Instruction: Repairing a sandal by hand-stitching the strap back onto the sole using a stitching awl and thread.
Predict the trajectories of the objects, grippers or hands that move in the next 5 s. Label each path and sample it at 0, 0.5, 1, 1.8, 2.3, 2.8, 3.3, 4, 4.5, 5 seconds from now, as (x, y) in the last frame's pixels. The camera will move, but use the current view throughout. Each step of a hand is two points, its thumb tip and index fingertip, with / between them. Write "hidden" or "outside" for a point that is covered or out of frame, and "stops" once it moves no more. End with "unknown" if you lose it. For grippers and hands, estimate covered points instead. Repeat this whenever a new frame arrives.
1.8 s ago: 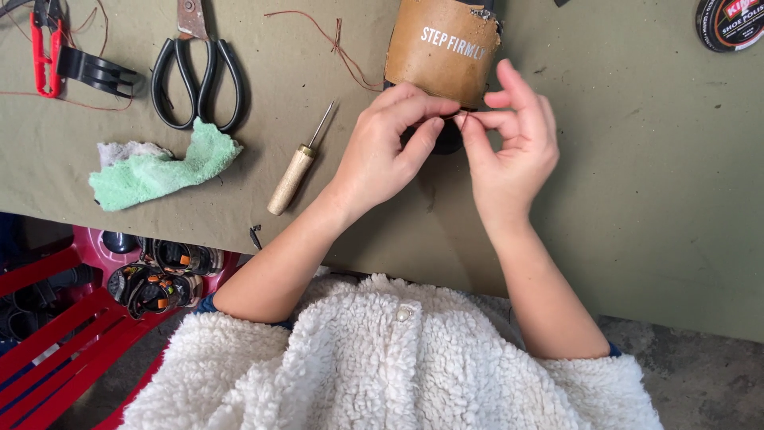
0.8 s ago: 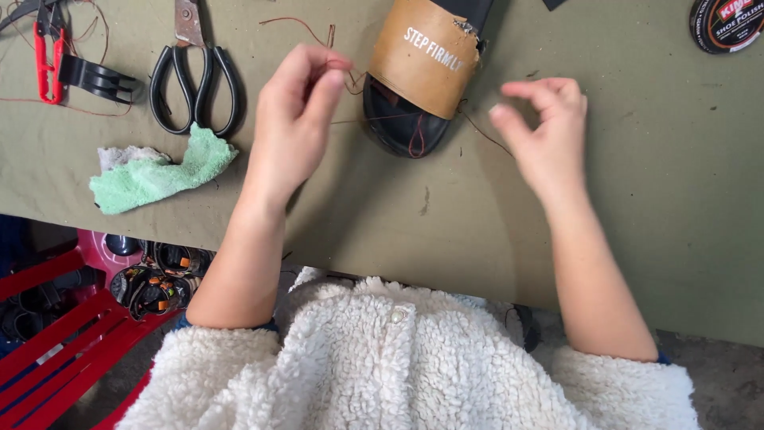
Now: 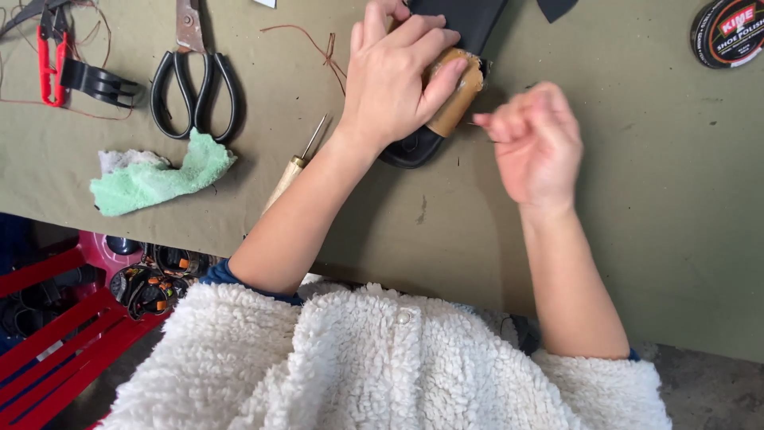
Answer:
black slide sandal with tan strap: (449, 57) (457, 61) (455, 53) (457, 50) (463, 41) (463, 54) (455, 64) (442, 103) (446, 101) (450, 96)
brown stitching thread: (470, 123) (557, 145) (553, 144) (582, 145) (587, 134) (576, 122) (560, 106) (481, 172) (476, 181) (506, 136)
left hand: (462, 61)/(454, 41) (465, 60)/(458, 38) (466, 52)/(451, 34) (464, 52)/(453, 30) (473, 56)/(458, 28) (475, 58)/(462, 28) outside/(459, 14) (397, 24)/(367, 67) (436, 50)/(383, 75) (448, 204)/(416, 146)
right hand: (532, 98)/(529, 118) (748, 137)/(737, 165) (737, 134)/(717, 164) (763, 147)/(760, 176) outside/(760, 151) unknown

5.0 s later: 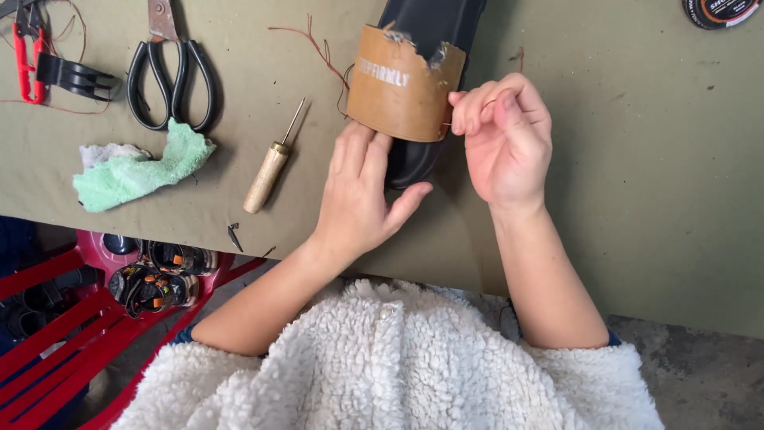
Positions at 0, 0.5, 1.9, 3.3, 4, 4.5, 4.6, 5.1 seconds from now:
black slide sandal with tan strap: (424, 66) (430, 76) (440, 80) (438, 77) (442, 71) (446, 80) (444, 81) (432, 73)
brown stitching thread: (483, 105) (460, 140) (499, 138) (458, 54) (401, 150) (419, 180) (429, 183) (396, 145)
left hand: (429, 183)/(392, 122) (424, 174)/(399, 122) (400, 142)/(388, 160) (373, 143)/(376, 159) (382, 154)/(379, 174) (415, 175)/(411, 190) (428, 161)/(428, 175) (351, 65)/(356, 72)
right hand: (501, 93)/(490, 122) (500, 128)/(498, 158) (572, 116)/(558, 135) (463, 52)/(459, 68) (463, 50)/(456, 61) (483, 75)/(449, 46) (480, 71)/(451, 39) (470, 54)/(455, 24)

